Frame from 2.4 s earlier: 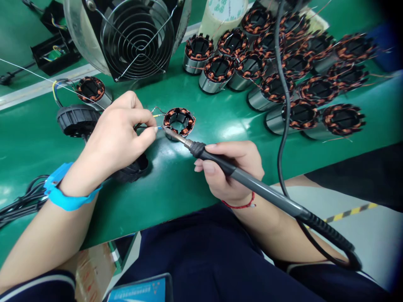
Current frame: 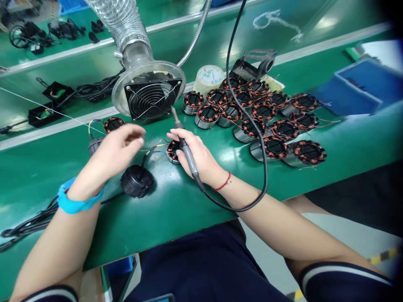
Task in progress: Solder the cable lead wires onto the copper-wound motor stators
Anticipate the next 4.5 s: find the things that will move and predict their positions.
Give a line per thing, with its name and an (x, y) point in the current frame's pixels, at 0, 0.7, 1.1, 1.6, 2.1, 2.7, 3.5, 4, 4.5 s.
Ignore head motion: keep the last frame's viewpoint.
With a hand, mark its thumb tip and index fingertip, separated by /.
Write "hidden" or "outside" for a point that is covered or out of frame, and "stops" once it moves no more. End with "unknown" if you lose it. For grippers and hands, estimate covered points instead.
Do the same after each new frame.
grey and black soldering iron: (188, 155) (185, 159) (189, 157) (185, 160) (184, 162) (184, 162) (198, 159) hidden hidden
copper-wound motor stator: (176, 152) (175, 169) (176, 168) (172, 166) (172, 162) (172, 161) (119, 140) (124, 86) (116, 79)
copper-wound motor stator: (114, 126) (114, 126) (114, 126) (114, 126) (114, 126) (114, 126) (111, 126) (105, 102) (99, 77)
black motor cap with cable: (137, 180) (140, 180) (137, 179) (138, 180) (139, 181) (138, 186) (99, 152) (114, 99) (96, 104)
black motor cap with cable: (96, 147) (96, 147) (96, 147) (96, 147) (96, 147) (96, 147) (80, 144) (89, 102) (75, 101)
left hand: (144, 140)/(147, 136) (166, 152)/(162, 159) (161, 153)/(154, 160) (164, 156)/(155, 160) (164, 162)/(150, 166) (168, 165)/(161, 173) (119, 133)/(113, 130) (118, 76)/(113, 76) (44, 158)/(39, 159)
right hand: (181, 154)/(171, 133) (173, 156)/(164, 141) (176, 155)/(168, 139) (173, 160)/(166, 143) (166, 168)/(163, 146) (172, 157)/(166, 146) (182, 151)/(178, 138) unknown

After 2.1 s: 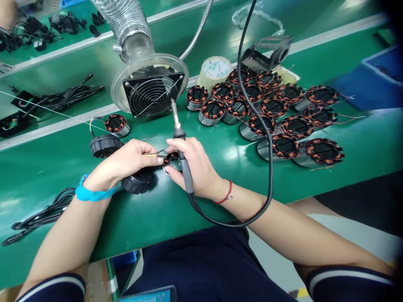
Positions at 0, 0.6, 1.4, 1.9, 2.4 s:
grey and black soldering iron: (184, 162) (185, 162) (200, 158) hidden hidden
copper-wound motor stator: (172, 162) (172, 161) (120, 138) (124, 82) (116, 75)
copper-wound motor stator: (117, 125) (117, 125) (111, 124) (105, 99) (99, 73)
black motor cap with cable: (139, 180) (139, 185) (102, 150) (115, 96) (97, 101)
black motor cap with cable: (106, 147) (106, 147) (81, 142) (89, 99) (76, 99)
left hand: (165, 162)/(150, 166) (168, 165)/(162, 172) (119, 131)/(114, 128) (118, 72)/(113, 71) (48, 156)/(44, 157)
right hand: (166, 168)/(163, 145) (173, 156)/(166, 145) (183, 149)/(179, 137) unknown

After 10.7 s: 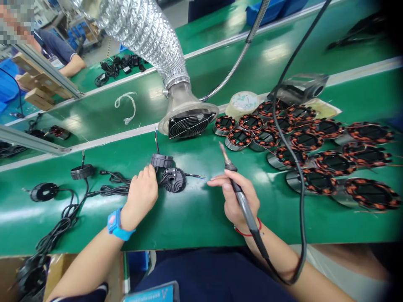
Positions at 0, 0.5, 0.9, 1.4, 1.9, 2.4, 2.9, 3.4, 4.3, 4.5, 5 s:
grey and black soldering iron: (243, 201) (237, 200) (229, 203) (229, 203) (228, 200) (227, 200) (248, 172) (233, 149) (216, 179) (215, 181) (219, 179)
copper-wound motor stator: (239, 140) (239, 140) (239, 140) (239, 140) (239, 140) (239, 140) hidden hidden (204, 172) stops
black motor cap with cable: (162, 163) (161, 158) (161, 158) (171, 170) (171, 170) (171, 170) (171, 170) (172, 173) (178, 198) stops
black motor cap with cable: (174, 180) (176, 193) (182, 221) stops
thin silver solder wire: hidden hidden hidden hidden (80, 138) (103, 131) (113, 143) (174, 151) (127, 140) stops
left hand: (148, 178)/(150, 165) (165, 187)/(163, 194) (150, 187)/(156, 185) (112, 182)/(115, 180) (128, 156)/(128, 150) (139, 137)/(137, 135) (139, 136)/(139, 140) (179, 159)/(176, 168) (186, 169)/(186, 174) (193, 167)/(189, 174) (194, 173)/(188, 180)
right hand: (221, 185)/(224, 172) (218, 187)/(216, 176) (209, 191)/(208, 179) (210, 190)/(210, 176) (210, 186)/(208, 175) (211, 184)/(206, 176) (239, 166)/(231, 158) (233, 148)/(228, 139) (207, 182)/(200, 165) (204, 184)/(199, 166) (203, 180)/(202, 161)

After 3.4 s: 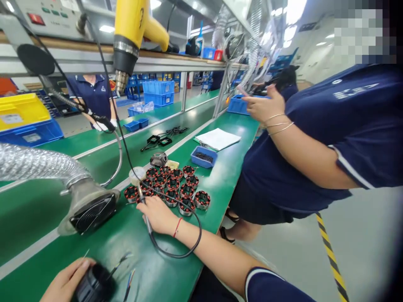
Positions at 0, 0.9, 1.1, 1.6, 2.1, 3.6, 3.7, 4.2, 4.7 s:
grey and black soldering iron: (145, 214) (140, 254) (140, 257) (141, 252) (142, 247) (147, 261) (144, 267) (143, 255) (145, 252)
copper-wound motor stator: hidden (131, 253) (131, 256) (133, 253) (135, 247) (131, 246) stops
black motor cap with cable: (94, 285) outside outside outside outside outside outside outside outside
thin silver solder wire: (86, 253) outside outside outside outside outside outside outside (1, 298)
left hand: (99, 257)/(101, 272) (109, 264)/(111, 272) (114, 257)/(113, 269) (116, 264)/(114, 279) (122, 264)/(118, 272) outside outside (105, 262)/(104, 265) (123, 261)/(123, 272)
right hand: (145, 213)/(139, 208) (135, 265)/(121, 250) (133, 269)/(120, 251) (130, 265)/(122, 244) (128, 260)/(124, 235) (135, 264)/(123, 251) (133, 273)/(119, 260) (125, 261)/(123, 241) (128, 259)/(127, 239)

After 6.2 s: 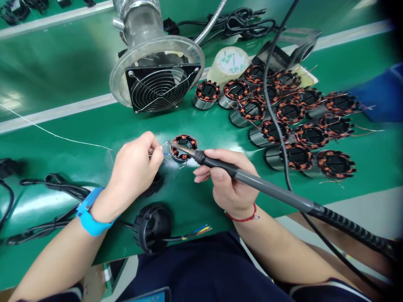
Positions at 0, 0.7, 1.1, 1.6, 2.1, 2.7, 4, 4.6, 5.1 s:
grey and black soldering iron: (259, 184) (254, 180) (256, 181) (253, 182) (243, 186) (193, 164) (201, 166) (200, 159) (190, 157)
thin silver solder wire: (66, 139) (72, 138) (74, 141) (76, 143) (74, 142) (51, 140) outside (3, 112) (41, 117)
left hand: (157, 149)/(156, 156) (158, 150)/(158, 156) (157, 149)/(158, 155) (157, 149)/(158, 154) (158, 147)/(159, 154) (158, 145)/(158, 152) (169, 153)/(178, 154) (160, 150)/(162, 155) (158, 149)/(160, 154)
right hand: (209, 169)/(206, 154) (209, 168)/(203, 153) (209, 169)/(206, 153) (209, 168)/(208, 152) (208, 170)/(211, 150) (173, 159)/(173, 131) (176, 153)/(186, 125) (181, 152)/(180, 126) (177, 147)/(173, 125)

